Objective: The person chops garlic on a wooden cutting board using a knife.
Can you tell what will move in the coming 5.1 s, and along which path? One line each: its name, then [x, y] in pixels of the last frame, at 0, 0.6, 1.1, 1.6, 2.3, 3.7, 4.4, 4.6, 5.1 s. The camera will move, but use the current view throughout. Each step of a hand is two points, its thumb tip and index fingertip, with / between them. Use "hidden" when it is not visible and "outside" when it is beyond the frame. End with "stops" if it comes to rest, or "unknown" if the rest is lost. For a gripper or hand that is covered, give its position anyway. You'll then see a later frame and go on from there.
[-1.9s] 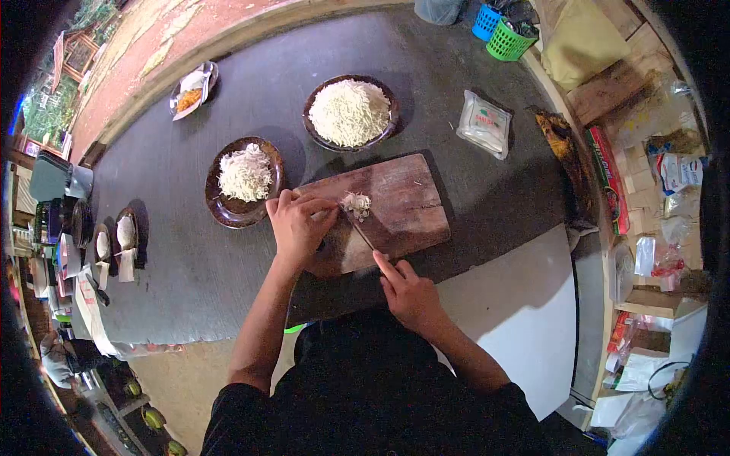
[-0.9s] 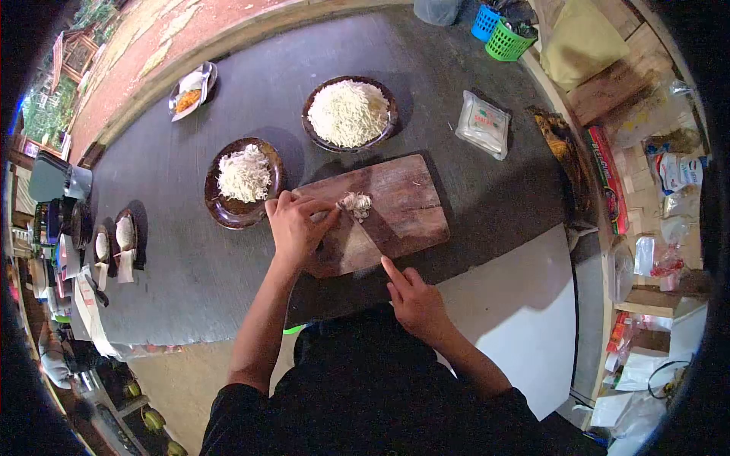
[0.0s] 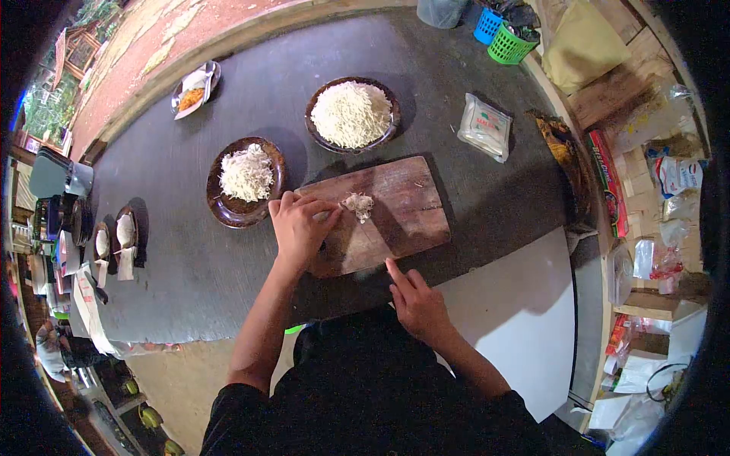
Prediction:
kitchen knife: [378, 241] [365, 235] [366, 239] [372, 241] [365, 236] [363, 238] [366, 240] [363, 236] [371, 238]
right hand: [394, 287]/[392, 258] [381, 280]/[378, 249] [384, 284]/[381, 254] [389, 287]/[386, 257] [384, 280]/[380, 249] [381, 284]/[377, 252] [385, 287]/[381, 256] [382, 282]/[377, 251] [387, 283]/[384, 252]

